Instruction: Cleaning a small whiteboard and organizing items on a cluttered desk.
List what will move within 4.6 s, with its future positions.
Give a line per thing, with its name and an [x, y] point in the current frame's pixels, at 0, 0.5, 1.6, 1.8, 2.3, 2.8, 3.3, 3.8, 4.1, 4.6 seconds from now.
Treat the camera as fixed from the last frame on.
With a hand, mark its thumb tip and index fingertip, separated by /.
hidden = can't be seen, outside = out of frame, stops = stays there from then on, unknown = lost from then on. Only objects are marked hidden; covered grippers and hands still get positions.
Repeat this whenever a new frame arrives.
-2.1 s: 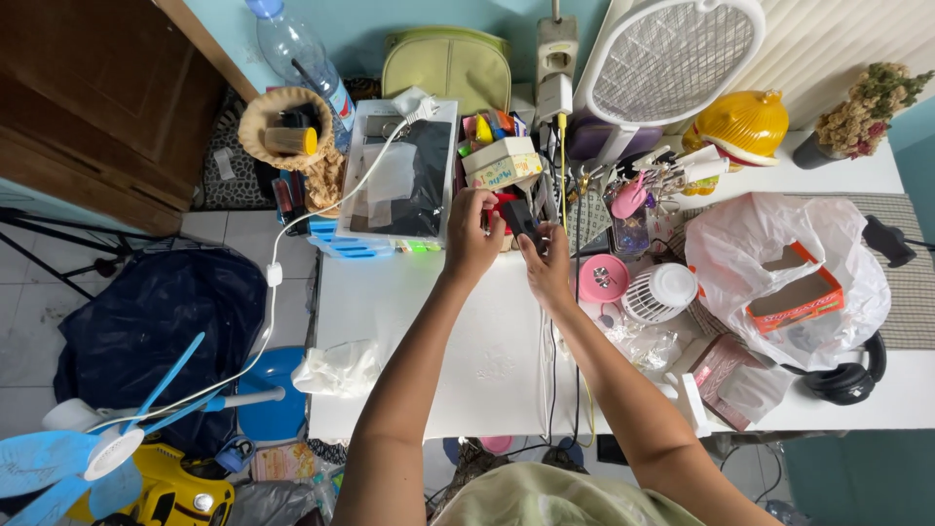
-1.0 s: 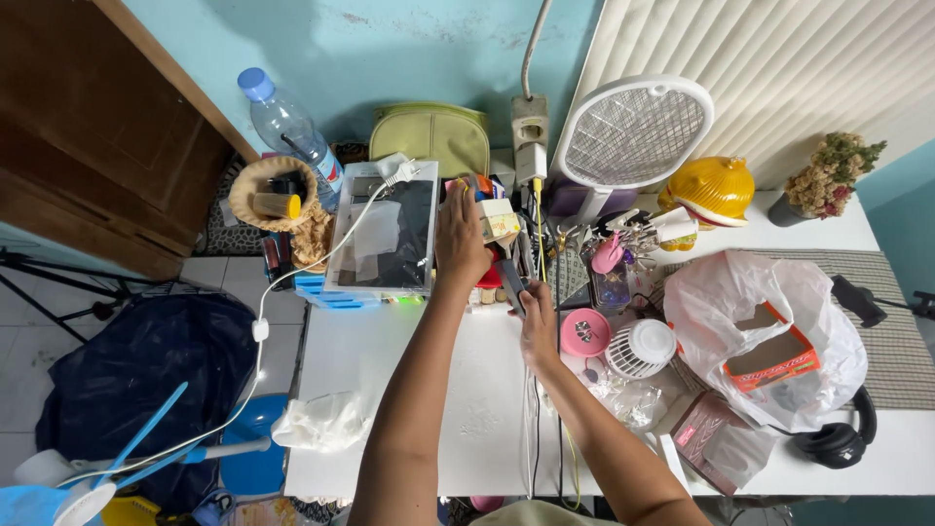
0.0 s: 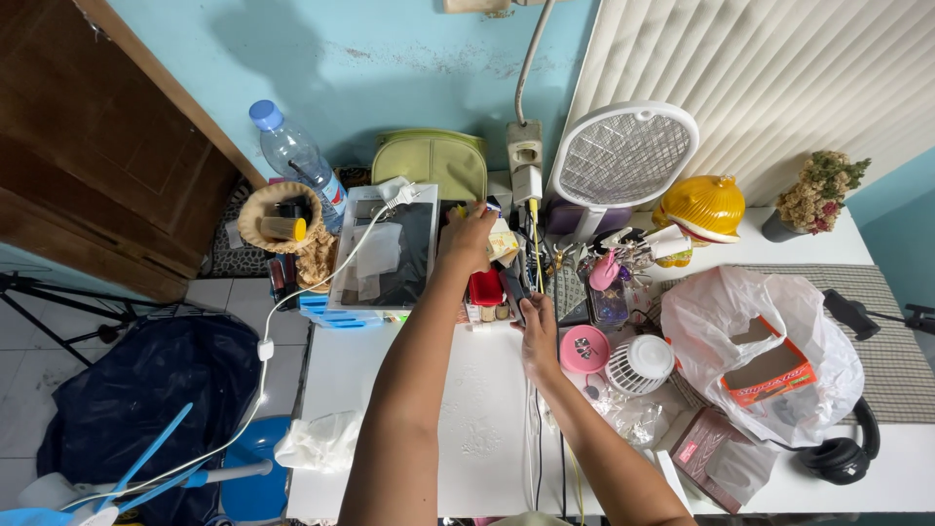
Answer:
cream cardboard box of colorful items: [497, 234] [497, 229] [504, 212] [505, 207] [498, 224] [489, 226] stops
left hand: [477, 270]/[494, 215] [481, 254]/[488, 209] [503, 246]/[497, 190] [503, 238]/[493, 186] [498, 250]/[505, 212] [500, 262]/[502, 221] [505, 267]/[504, 257] [507, 267]/[509, 255] [504, 264]/[503, 256] [501, 263]/[501, 259]
right hand: [526, 299]/[524, 296] [527, 298]/[525, 297] [497, 307]/[512, 279] [501, 295]/[516, 284] [508, 294]/[506, 276] [510, 296]/[507, 281] [513, 293]/[511, 277] [517, 291]/[513, 274] [516, 292]/[514, 275] [504, 276]/[496, 275]

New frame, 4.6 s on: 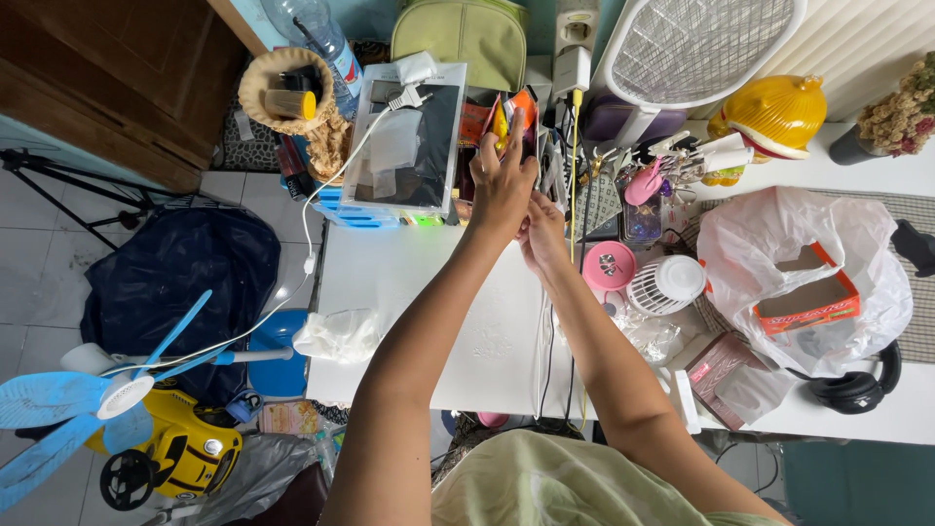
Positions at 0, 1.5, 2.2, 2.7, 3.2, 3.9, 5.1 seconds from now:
cream cardboard box of colorful items: [510, 130] [500, 130] [498, 139] [499, 145] [508, 148] stops
crumpled white wipe: [337, 335] [337, 335] [337, 335] [337, 335] [337, 335] [295, 376] [287, 347]
left hand: [522, 179]/[522, 174] [517, 174]/[512, 156] [519, 181]/[505, 167] [531, 199]/[514, 163] [494, 292]/[488, 286] [331, 391]/[319, 378] [315, 403]/[315, 396]
right hand: [522, 194]/[514, 191] [531, 192]/[517, 190] [530, 196]/[518, 197] [533, 201]/[513, 198] [524, 239]/[521, 244] [363, 353]/[339, 345] [341, 373]/[321, 339]

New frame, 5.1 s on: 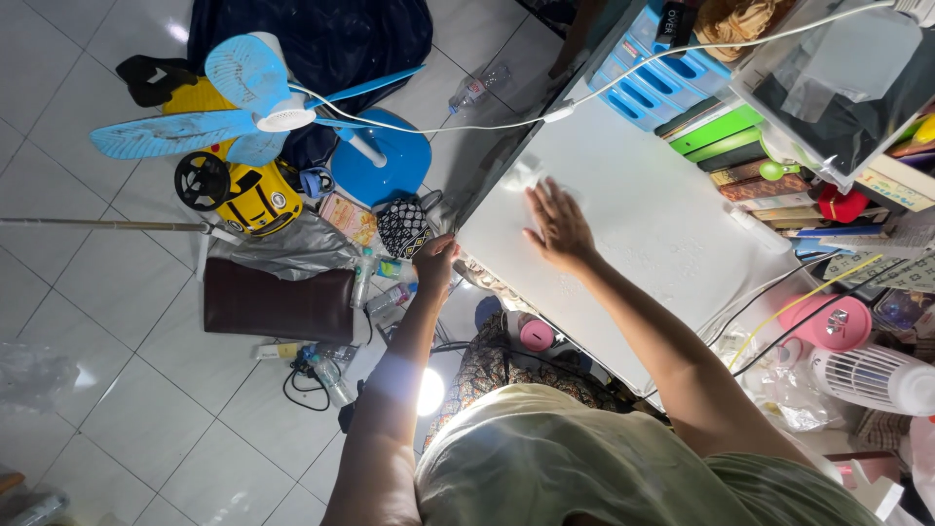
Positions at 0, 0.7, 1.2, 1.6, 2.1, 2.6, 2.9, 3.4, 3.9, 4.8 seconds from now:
crumpled white wipe: [527, 178] [503, 204] [484, 198] [534, 166] [473, 210] [495, 265] [529, 254] [580, 136] [638, 105] [731, 154]
left hand: [454, 240]/[454, 232] [457, 236]/[458, 238] [447, 223]/[460, 232] [430, 218]/[459, 230] [423, 219]/[459, 228] [456, 221]/[457, 220] [480, 229]/[476, 211] [510, 221]/[518, 193] [531, 220]/[535, 190] [585, 215]/[595, 191]
right hand: [517, 233]/[522, 189] [505, 257]/[512, 210] [486, 257]/[497, 206] [522, 219]/[539, 169] [461, 271]/[465, 221] [511, 321]/[503, 272] [530, 306]/[527, 256] [550, 182]/[566, 137] [597, 143]/[623, 105] [661, 192]/[709, 167]

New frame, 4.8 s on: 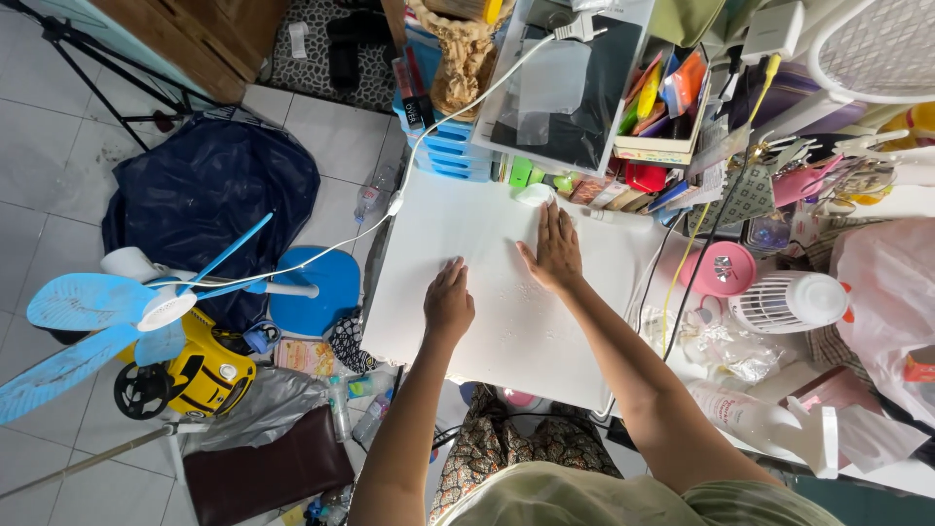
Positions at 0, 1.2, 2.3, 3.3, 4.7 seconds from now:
crumpled white wipe: [538, 197] [474, 244] [432, 390] [490, 311] [438, 327]
left hand: [464, 291]/[463, 266] [412, 321]/[417, 307] [388, 347]/[391, 334] [478, 329]/[483, 326] [409, 353]/[409, 344]
right hand: [517, 242]/[545, 203] [467, 295]/[467, 245] [464, 421]/[441, 388] [502, 308]/[497, 280] [453, 339]/[439, 327]

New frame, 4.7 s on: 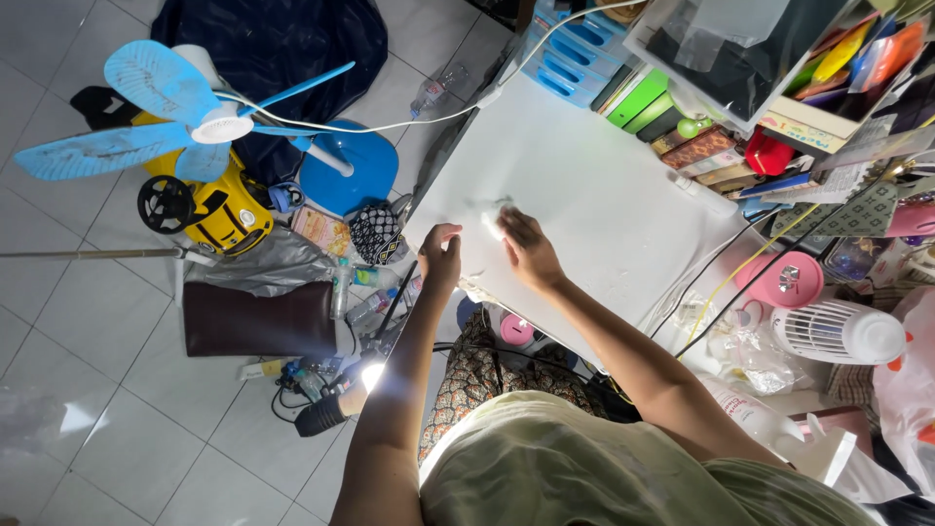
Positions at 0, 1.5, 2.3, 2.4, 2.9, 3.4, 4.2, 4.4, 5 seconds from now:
crumpled white wipe: [497, 219] [494, 291] [403, 219] [398, 215] [388, 219] [396, 224] [489, 84] [504, 86] [549, 95]
left hand: [456, 236]/[458, 227] [467, 282]/[467, 275] [384, 210]/[387, 202] [383, 206]/[387, 201] [360, 204]/[379, 202] [389, 197]/[388, 192] [487, 101]/[487, 68] [501, 97]/[506, 69] [539, 98]/[548, 85]
right hand: [506, 236]/[498, 219] [528, 318]/[497, 291] [410, 252]/[394, 218] [402, 248]/[388, 212] [395, 254]/[378, 223] [404, 248]/[385, 217] [487, 110]/[487, 79] [506, 106]/[504, 79] [551, 100]/[551, 81]

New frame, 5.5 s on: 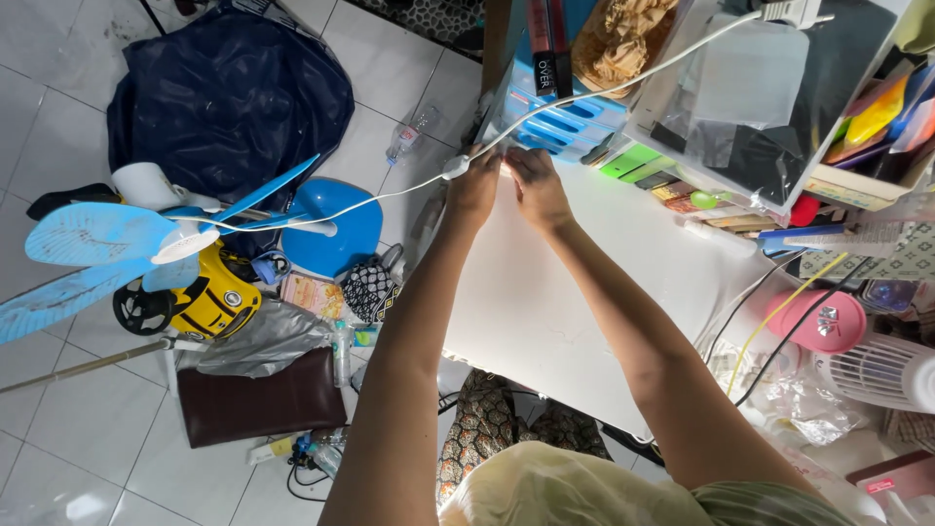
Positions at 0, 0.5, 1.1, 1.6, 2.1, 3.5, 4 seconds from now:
crumpled white wipe: [504, 168] [511, 205] [415, 334] [384, 374] [451, 390] [472, 382] [512, 288]
left hand: [495, 164]/[497, 156] [505, 195]/[513, 187] [407, 323]/[410, 323] [372, 358]/[370, 359] [444, 387]/[445, 386] [461, 371]/[466, 373] [505, 278]/[509, 278]
right hand: [518, 177]/[505, 159] [521, 205]/[516, 196] [427, 331]/[412, 326] [390, 365]/[364, 375] [457, 386]/[445, 396] [483, 379]/[472, 377] [523, 289]/[517, 283]

